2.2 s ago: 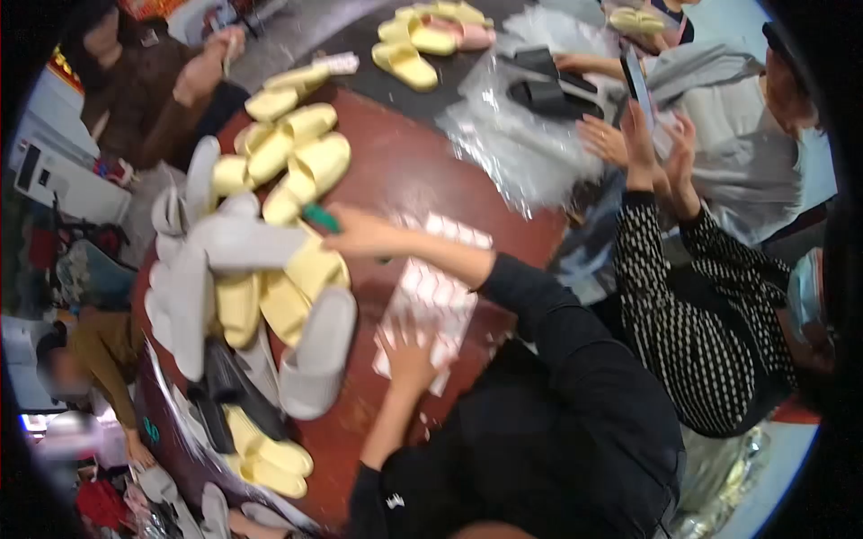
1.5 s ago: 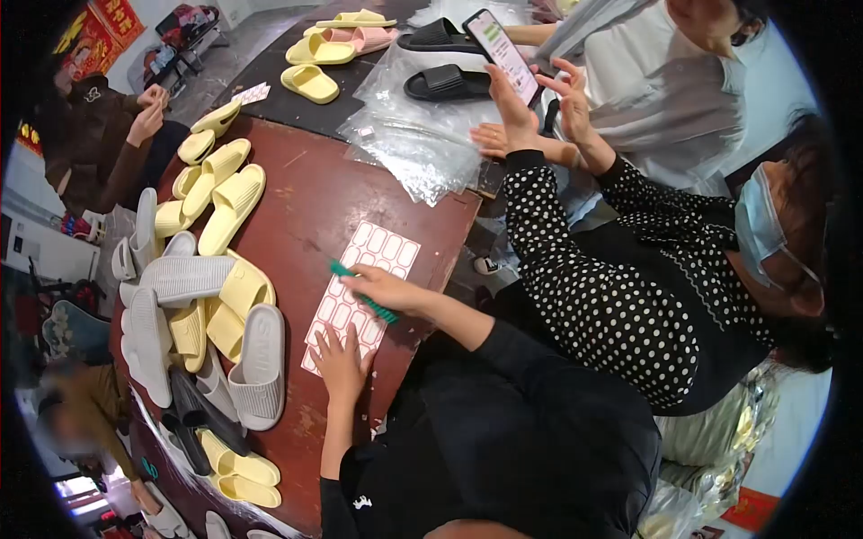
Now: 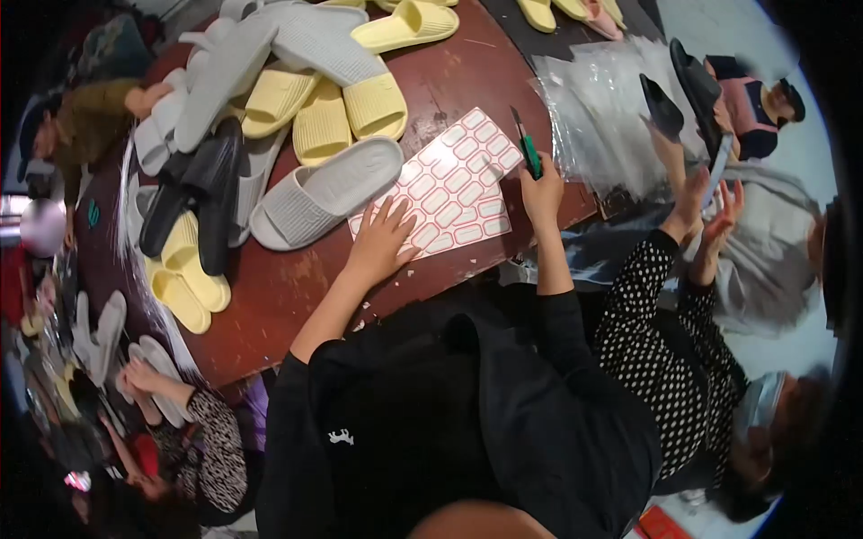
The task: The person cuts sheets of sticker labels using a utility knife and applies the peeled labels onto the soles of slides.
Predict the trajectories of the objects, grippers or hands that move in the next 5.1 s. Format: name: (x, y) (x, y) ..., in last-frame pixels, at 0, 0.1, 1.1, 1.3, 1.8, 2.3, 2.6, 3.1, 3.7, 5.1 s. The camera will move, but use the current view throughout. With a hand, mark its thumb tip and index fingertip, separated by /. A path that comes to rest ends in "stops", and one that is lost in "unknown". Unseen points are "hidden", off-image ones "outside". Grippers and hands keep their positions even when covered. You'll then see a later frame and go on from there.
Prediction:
green utility knife: (529, 148) (529, 141) (555, 167) (550, 159) (534, 151) (534, 148) (533, 150) (549, 187) (571, 194) (538, 218)
sheet of red-bordered sticker labels: (438, 182) (444, 187) (473, 165) (475, 161) (467, 164) (467, 164) (469, 163) (475, 165) stops
left hand: (415, 246)/(416, 217) (420, 250)/(419, 220) (502, 175)/(509, 147) (506, 171)/(509, 142) (509, 168)/(505, 139) (508, 168)/(505, 139) (509, 169)/(505, 139) (509, 168)/(506, 138) (510, 166)/(508, 134) (483, 178)/(477, 147)
right hand: (520, 165)/(534, 160) (521, 163)/(539, 152) (556, 182)/(559, 173) (553, 174)/(557, 164) (540, 164)/(546, 154) (540, 161)/(546, 153) (539, 165)/(546, 156) (556, 203)/(563, 192) (569, 209)/(575, 196) (545, 235)/(551, 220)

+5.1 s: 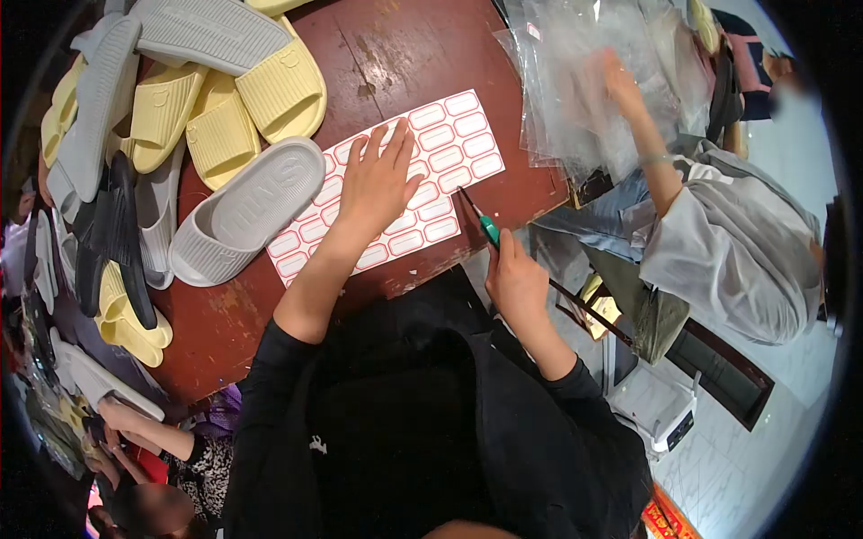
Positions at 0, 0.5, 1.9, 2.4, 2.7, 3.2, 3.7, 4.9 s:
green utility knife: (488, 229) (485, 162) (494, 235) (440, 153) (433, 154) (460, 210) (413, 185) (438, 250)
sheet of red-bordered sticker labels: (409, 156) (445, 146) (440, 153) (445, 143) (443, 141) (446, 146) stops
left hand: (418, 177)/(409, 136) (431, 173)/(427, 134) (418, 179)/(411, 141) (397, 187)/(389, 149) (396, 185)/(389, 148) (398, 186)/(387, 149) (379, 188)/(364, 154) (375, 191)/(362, 162)
right hand: (495, 252)/(505, 233) (493, 189)/(505, 171) (501, 254)/(514, 235) (448, 182)/(459, 164) (443, 181)/(453, 164) (468, 236)/(478, 216) (428, 216)/(438, 192) (450, 275)/(457, 253)

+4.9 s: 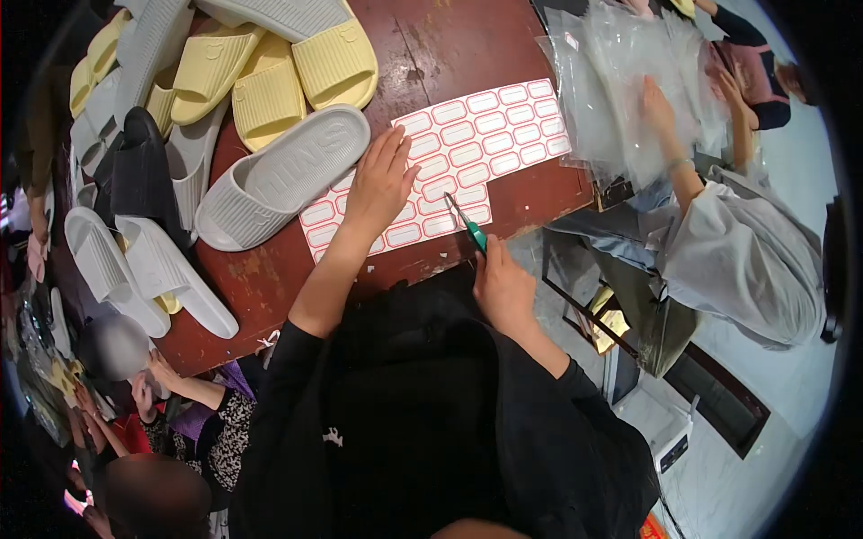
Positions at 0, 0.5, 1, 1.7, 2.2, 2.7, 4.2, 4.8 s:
green utility knife: (473, 232) (558, 203) (601, 170) (486, 206) (473, 183) (521, 148) (554, 208) (481, 158)
sheet of red-bordered sticker labels: (484, 137) (485, 132) (494, 136) (347, 283) (292, 275) stops
sheet of red-bordered sticker labels: (398, 212) (398, 212) (398, 212) (398, 212) (430, 194) (433, 179) (440, 179) (434, 182)
left hand: (418, 169)/(408, 139) (472, 175)/(460, 128) (504, 187)/(493, 149) (319, 342)/(320, 331) (286, 327)/(277, 320) (482, 175)/(474, 137) (481, 176)/(474, 134) (451, 186)/(443, 149)
right hand: (482, 257)/(491, 236) (554, 224)/(553, 209) (604, 181)/(598, 172) (495, 226)/(488, 207) (484, 201)/(481, 180) (531, 173)/(535, 146) (553, 234)/(558, 203) (497, 188)/(497, 157)

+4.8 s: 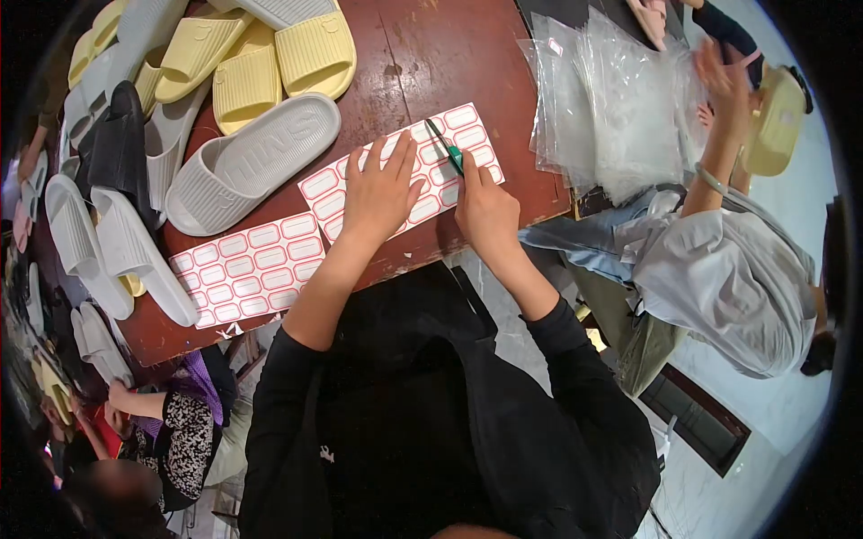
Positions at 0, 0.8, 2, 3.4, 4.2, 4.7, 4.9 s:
green utility knife: (452, 154) (471, 208) (439, 248) (419, 268) (356, 213) (395, 285) (407, 304)
sheet of red-bordered sticker labels: (402, 177) (398, 177) hidden (421, 185) stops
right hand: (467, 185)/(468, 153) (481, 241)/(485, 206) (449, 275)/(454, 248) (432, 296)/(435, 266) (369, 242)/(373, 212) (409, 313)/(407, 283) (424, 333)/(426, 302)

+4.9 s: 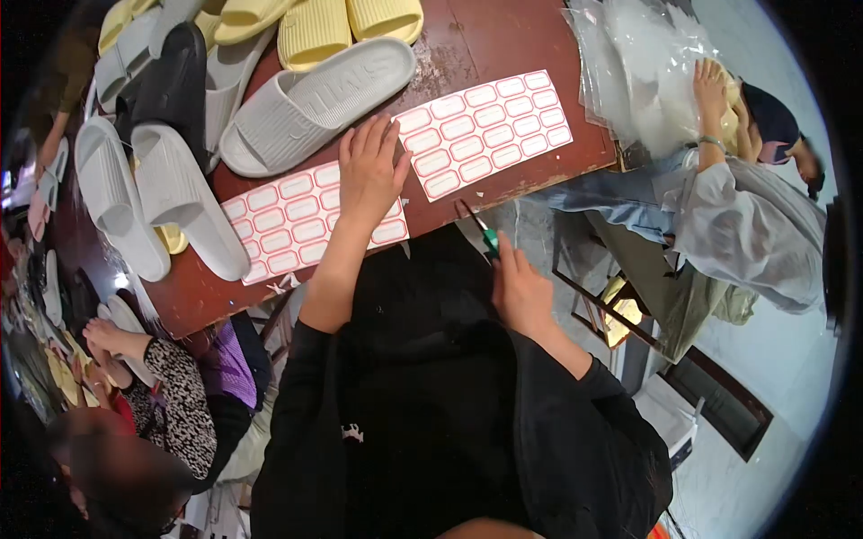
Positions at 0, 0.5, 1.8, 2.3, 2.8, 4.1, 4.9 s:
green utility knife: (488, 236) (546, 228) outside outside outside hidden hidden
sheet of red-bordered sticker labels: (310, 217) (314, 213) (410, 153) (458, 131) (463, 134) (475, 106) (475, 106)
sheet of red-bordered sticker labels: (485, 132) (579, 49) stops
light gray slide: (186, 199) (186, 199) (186, 199) (186, 199) (186, 199) (185, 207) (285, 100)
light gray slide: (117, 198) (117, 198) (117, 198) (117, 198) (117, 198) (111, 206) (418, 46)
left hand: (407, 154)/(397, 126) (390, 226)/(377, 183) (465, 162)/(450, 130) (498, 137)/(501, 101) (505, 135)/(495, 102) (138, 203)/(122, 178) (300, 83)/(335, 52)
right hand: (504, 267)/(509, 232) (557, 227)/(539, 216) outside outside outside (405, 207)/(394, 186) (444, 83)/(445, 57)

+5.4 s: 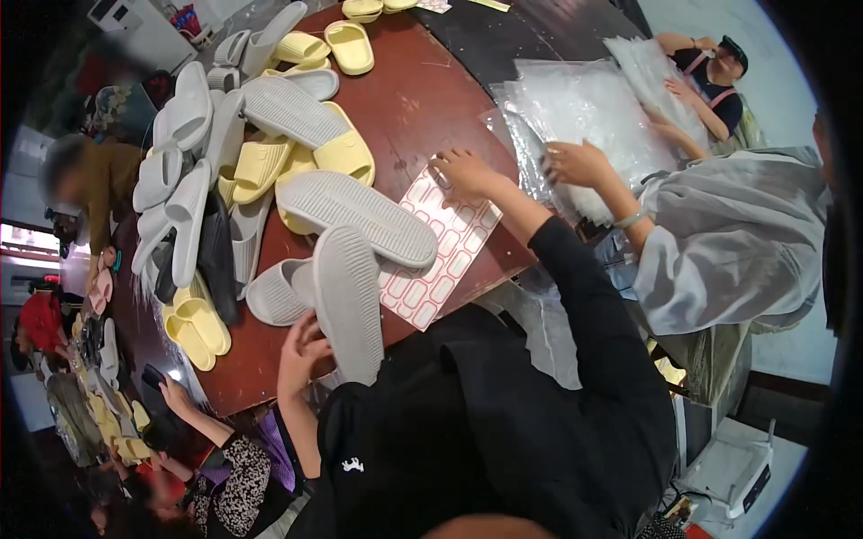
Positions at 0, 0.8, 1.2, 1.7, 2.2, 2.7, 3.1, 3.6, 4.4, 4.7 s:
sheet of red-bordered sticker labels: (438, 243) (449, 230) (452, 236) (444, 243) (446, 249) (453, 258) (455, 256) (462, 260) (421, 267) (369, 308)
light gray slide: (348, 303) (272, 264) (273, 263) (280, 259) stops
left hand: (324, 340)/(309, 308) (266, 283)/(249, 268) (259, 295)/(240, 287) (445, 194)/(445, 176) (447, 198)/(450, 189) (452, 202)/(452, 198) (451, 206)/(453, 197) (453, 213)/(456, 202) (309, 286)/(311, 268) (303, 314)/(306, 299)
right hand: (449, 201)/(435, 166) (444, 199)/(437, 157) (449, 184)/(454, 161) (460, 186)/(468, 158) (461, 194)/(464, 180) (464, 201)/(466, 192) (467, 203)/(469, 194) (472, 203)/(474, 194) (493, 211)/(493, 200) (328, 303)/(310, 286)

